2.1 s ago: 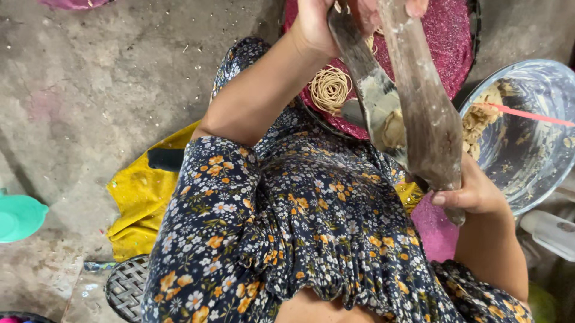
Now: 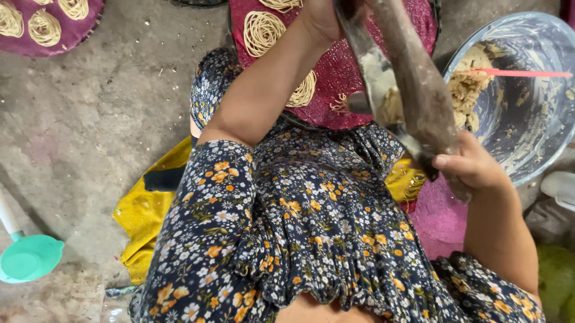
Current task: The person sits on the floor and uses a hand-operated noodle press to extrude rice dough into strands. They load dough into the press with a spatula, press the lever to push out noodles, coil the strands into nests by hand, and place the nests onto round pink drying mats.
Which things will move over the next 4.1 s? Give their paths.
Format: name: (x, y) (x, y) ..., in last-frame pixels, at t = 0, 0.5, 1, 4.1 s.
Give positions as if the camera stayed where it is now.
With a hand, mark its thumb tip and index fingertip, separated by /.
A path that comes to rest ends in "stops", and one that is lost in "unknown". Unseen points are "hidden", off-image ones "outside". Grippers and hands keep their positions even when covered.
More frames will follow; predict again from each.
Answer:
wooden noodle press half with metal barrel: (379, 88) (387, 85) (374, 110) (374, 64)
wooden noodle press half with plunger: (424, 99) (440, 105) (423, 133) (407, 60)
right hand: (436, 153)/(418, 135) (444, 177)/(441, 156) (435, 197)/(430, 173) (434, 121)/(431, 110)

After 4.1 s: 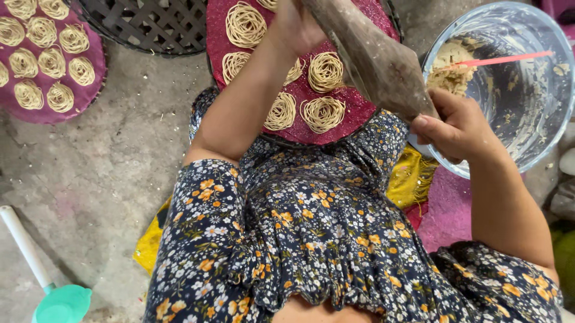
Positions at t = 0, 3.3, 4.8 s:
wooden noodle press half with metal barrel: (352, 76) (381, 98) (248, 111)
wooden noodle press half with plunger: (382, 67) (410, 95) (215, 92)
right hand: (418, 119)/(415, 109) (434, 144)/(430, 133) (398, 38)/(404, 27)

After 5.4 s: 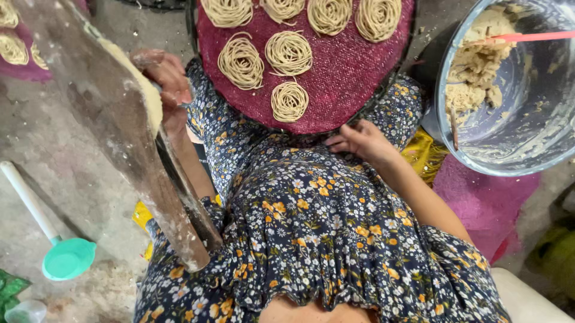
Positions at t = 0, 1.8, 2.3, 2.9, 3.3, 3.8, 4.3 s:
wooden noodle press half with metal barrel: (162, 144) (440, 65) outside outside outside outside outside
wooden noodle press half with plunger: (103, 103) (538, 34) (438, 13) outside outside outside (324, 40)
brown wooden spatula: (454, 130) (454, 130) (454, 130) (445, 167) (490, 150) (453, 146) (494, 126)
round dark pink drying mat on a woven tray: (304, 40) (301, 21) stops
left hand: (176, 98)/(154, 71) (423, 89)/(453, 44) outside outside outside outside outside
right hand: (348, 124)/(339, 119) (493, 218)/(546, 162) (494, 69)/(515, 52) (430, 135)/(443, 128) (476, 145)/(474, 140) (433, 141)/(430, 126) (482, 142)/(478, 132)

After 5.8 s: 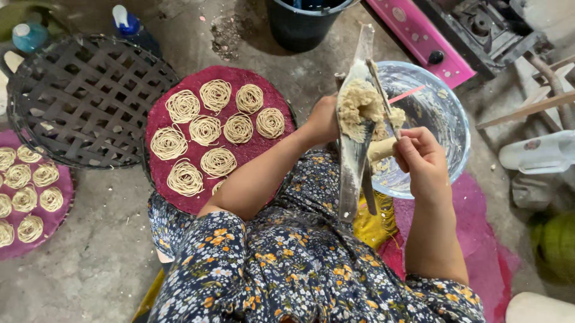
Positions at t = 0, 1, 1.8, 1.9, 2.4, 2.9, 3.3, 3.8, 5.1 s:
wooden noodle press half with metal barrel: (358, 112) (375, 92) (380, 108) (384, 110) (372, 106) (383, 101) (374, 101) (366, 100) (331, 72)
wooden noodle press half with plunger: (370, 157) (361, 136) (355, 131) (356, 132) (349, 138) (363, 139) (357, 133) (353, 149) (371, 98)
brown wooden spatula: (388, 112) (414, 146) (439, 131) (448, 126) (473, 113) (399, 105) (410, 108) (426, 109) (398, 144)
left hand: (359, 120)/(358, 104) (369, 101)/(366, 90) (376, 110)/(376, 98) (379, 114)/(377, 104) (368, 115)/(365, 102) (371, 107)/(371, 94) (366, 104)/(364, 95) (371, 100)/(374, 97) (357, 81)/(355, 61)
right hand: (404, 139)/(401, 135) (427, 153)/(433, 150) (457, 151)/(456, 145) (467, 140)/(470, 133) (405, 112)/(399, 99) (410, 130)/(411, 128) (417, 124)/(423, 123) (425, 122)/(428, 121) (404, 153)/(406, 155)

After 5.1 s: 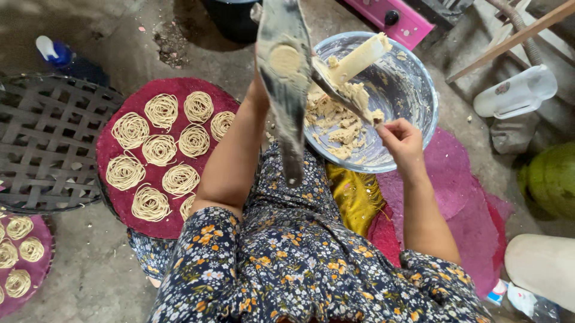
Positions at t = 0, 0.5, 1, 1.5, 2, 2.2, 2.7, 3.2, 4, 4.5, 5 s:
wooden noodle press half with metal barrel: (284, 61) (359, 111) (329, 92) (359, 90) (196, 106) (109, 127) (106, 246) (175, 173) (204, 241) (211, 243) hidden
wooden noodle press half with plunger: (331, 81) (329, 66) (308, 58) (321, 65) (254, 76) (248, 111) (251, 134) (209, 147) (135, 259) (140, 262) (141, 234)
brown wooden spatula: (373, 121) (366, 120) (411, 109) (414, 100) (371, 131) stops
left hand: (312, 66)/(307, 44) (345, 106)/(343, 101) (329, 92)/(325, 77) (324, 95)/(329, 87) (226, 90)/(205, 66) (159, 114)/(165, 87) (131, 236)/(128, 187) (192, 184)/(182, 165) (155, 236)/(138, 226) (127, 255)/(137, 245) (169, 234)/(154, 214)
right hand: (381, 129)/(383, 131) (373, 124)/(374, 127) (408, 115)/(418, 116) (390, 92)/(399, 93) (362, 104)/(373, 85) (344, 93)/(294, 109) (290, 136)/(222, 140) (234, 195)/(195, 150) (234, 172)/(228, 150) (223, 200)/(223, 189) (296, 125)/(302, 94)

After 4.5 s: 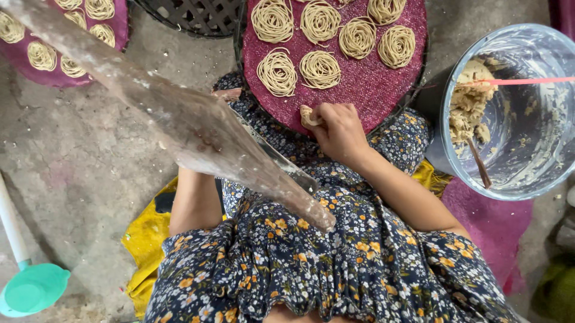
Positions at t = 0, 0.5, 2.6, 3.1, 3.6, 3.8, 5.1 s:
wooden noodle press half with metal barrel: (265, 153) hidden (307, 67) (337, 92) (347, 72) (372, 71) (374, 62)
wooden noodle press half with plunger: (198, 126) (238, 105) (360, 66) (388, 99) (396, 85) (421, 81) (420, 68)
left hand: (191, 111)/(204, 109) (261, 123)/(260, 95) unknown
right hand: (311, 125)/(319, 116) (451, 110)/(476, 83) (413, 138)/(396, 116) (427, 169)/(413, 134) (422, 157)/(414, 127) (433, 147)/(424, 121) (450, 127)/(439, 119)

